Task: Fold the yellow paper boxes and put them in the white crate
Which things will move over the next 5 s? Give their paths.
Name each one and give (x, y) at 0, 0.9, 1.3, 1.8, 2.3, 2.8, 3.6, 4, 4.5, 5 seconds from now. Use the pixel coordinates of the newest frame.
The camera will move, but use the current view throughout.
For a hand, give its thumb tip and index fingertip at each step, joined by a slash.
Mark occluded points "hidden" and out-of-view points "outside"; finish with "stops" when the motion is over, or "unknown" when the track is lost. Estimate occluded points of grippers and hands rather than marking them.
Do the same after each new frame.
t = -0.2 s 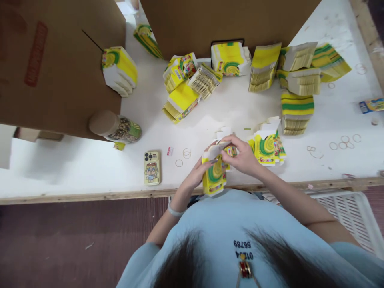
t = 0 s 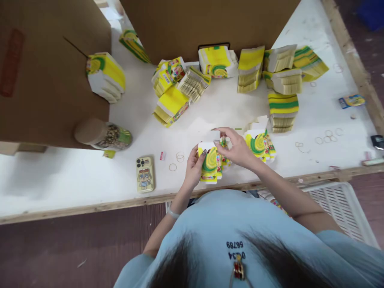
yellow paper box: hidden hidden (248, 141) (270, 143) (270, 162) (274, 179) (242, 205) (245, 209) (246, 207) (305, 216)
yellow paper box: (208, 162) (230, 147) stops
stack of flat yellow boxes: (223, 158) (236, 151) (232, 151) (234, 152) stops
stack of flat yellow boxes: (259, 143) (249, 145) (249, 147) (256, 144) stops
left hand: (205, 152)/(205, 145) (230, 142)/(217, 130) (228, 141)/(215, 129) (238, 148)/(226, 129) (258, 176)/(255, 181) (270, 197)/(268, 168) (239, 203)/(237, 183) (237, 198)/(237, 179) (239, 197)/(243, 187) (237, 134)/(231, 119)
right hand: (221, 142)/(219, 130) (247, 149)/(250, 133) (253, 143)/(258, 147) (278, 146)/(273, 155) (276, 165)/(276, 161) (276, 181)/(264, 173) (248, 197)/(244, 190) (250, 200)/(244, 192) (248, 207)/(243, 189) (301, 201)/(297, 198)

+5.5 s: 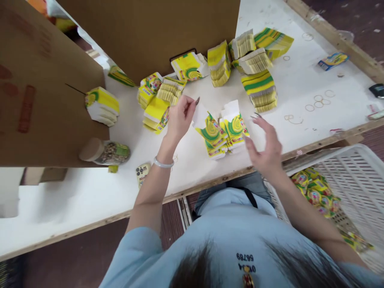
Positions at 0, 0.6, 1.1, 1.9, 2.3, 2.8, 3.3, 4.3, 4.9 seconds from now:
yellow paper box: (209, 128) (233, 146) (226, 162) (228, 194) (227, 193) (328, 181) hidden hidden hidden
yellow paper box: hidden hidden hidden hidden hidden (276, 131) (292, 122) (229, 157) (229, 167)
left hand: (198, 103)/(196, 108) (236, 181)/(227, 142) (221, 166)/(226, 156) (220, 177)/(228, 173) (219, 176)/(226, 167) (223, 120)/(224, 116) (217, 143)/(218, 136) unknown
right hand: (245, 138)/(252, 116) (229, 154)/(221, 140) (231, 159)/(234, 150) (232, 194)/(225, 177) (229, 188)/(222, 178) (325, 158)/(330, 153) (284, 133)/(298, 119) (230, 155)/(225, 146) (233, 161)/(237, 155)

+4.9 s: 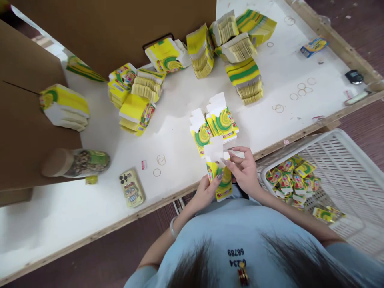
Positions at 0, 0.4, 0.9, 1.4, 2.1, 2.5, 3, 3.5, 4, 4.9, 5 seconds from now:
yellow paper box: (220, 170) (221, 188) (222, 193) (224, 193) hidden hidden hidden hidden hidden hidden hidden
yellow paper box: (201, 134) (201, 134) (201, 134) (201, 134) (200, 128) (199, 141) (224, 143) (220, 176) (226, 188) (232, 191) (232, 191)
left hand: (222, 175)/(227, 174) (217, 185)/(213, 173) (212, 182)/(220, 175) (213, 181)/(221, 166) (195, 103)/(191, 109) (167, 120)/(174, 131) (226, 176)/(215, 141) (213, 179)/(203, 156) (221, 186)/(222, 178) (222, 189)/(223, 168) (221, 191)/(222, 164)
right hand: (224, 161)/(227, 154) (225, 177)/(222, 178) (226, 196)/(219, 180) (228, 186)/(219, 181) (274, 150)/(275, 134) (193, 142)/(194, 124) (227, 149)/(216, 142) (226, 170)/(227, 162) (227, 175)/(228, 180) (232, 186)/(222, 176) (233, 181)/(223, 175)

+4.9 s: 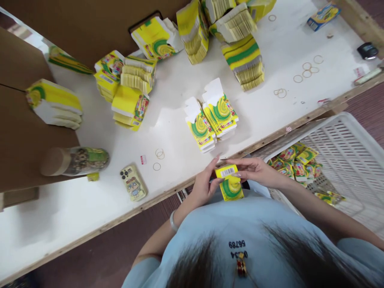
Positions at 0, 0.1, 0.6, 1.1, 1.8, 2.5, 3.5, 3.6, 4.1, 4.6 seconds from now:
yellow paper box: (200, 126) (200, 126) (196, 120) (198, 126) (214, 143) (221, 178) (294, 171) (301, 169) hidden hidden
yellow paper box: hidden hidden hidden hidden (195, 125) (195, 125) (198, 125) (198, 124) (191, 126) (221, 129)
left hand: (221, 181)/(221, 159) (220, 183)/(219, 155) (193, 98)/(186, 100) (162, 114)/(178, 107) (213, 159)/(217, 155) (209, 174)/(208, 158) (195, 111)/(182, 98) (195, 105)/(185, 97) (161, 90)/(167, 109) (217, 171)/(193, 122)
right hand: (231, 177)/(221, 167) (231, 172)/(222, 166) (293, 148)/(297, 133) (189, 132)/(189, 111) (219, 145)/(219, 136) (227, 166)/(221, 161) (285, 150)/(281, 151) (303, 152)/(303, 143) (212, 130)/(218, 100) (219, 140)/(207, 125)

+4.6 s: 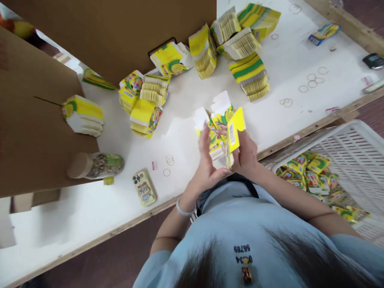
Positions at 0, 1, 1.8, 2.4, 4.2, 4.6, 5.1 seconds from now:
yellow paper box: (233, 136) (232, 182) (235, 184) (238, 188) hidden hidden hidden
yellow paper box: hidden (209, 132) (209, 132) (209, 132) (217, 143) (225, 153) (233, 160)
left hand: (227, 175)/(206, 130) (225, 181)/(227, 174) (224, 177)/(229, 164) (223, 182)/(228, 164) (227, 159)/(222, 140) (225, 166)/(227, 158) (226, 171)/(231, 159)
right hand: (229, 146)/(219, 132) (236, 170)/(229, 175) (237, 186)/(229, 170) (238, 184)/(227, 175) (222, 137)/(216, 127) (233, 151)/(236, 143) (235, 158)/(234, 153)

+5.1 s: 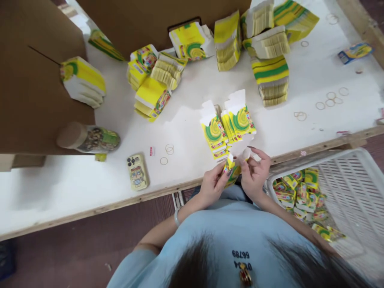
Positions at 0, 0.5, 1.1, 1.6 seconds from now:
yellow paper box: (236, 162) (230, 168) (234, 188) (238, 192)
left hand: (230, 173)/(235, 161) (222, 170)/(215, 150) (227, 180)/(230, 167) (234, 182)/(236, 177)
right hand: (240, 161)/(240, 156) (235, 168)/(235, 163) (240, 172)/(238, 169) (239, 190)/(237, 175)

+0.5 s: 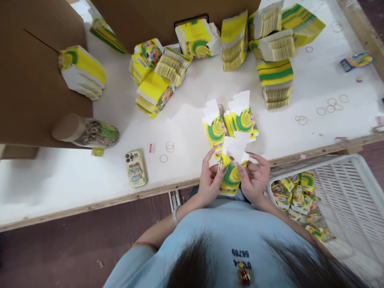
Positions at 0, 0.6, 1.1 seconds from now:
yellow paper box: (232, 168) (235, 188) (239, 193)
left hand: (225, 170)/(217, 149) (229, 180)/(232, 167) (236, 182)/(238, 177)
right hand: (237, 168)/(237, 163) (242, 172)/(240, 169) (241, 191)/(239, 176)

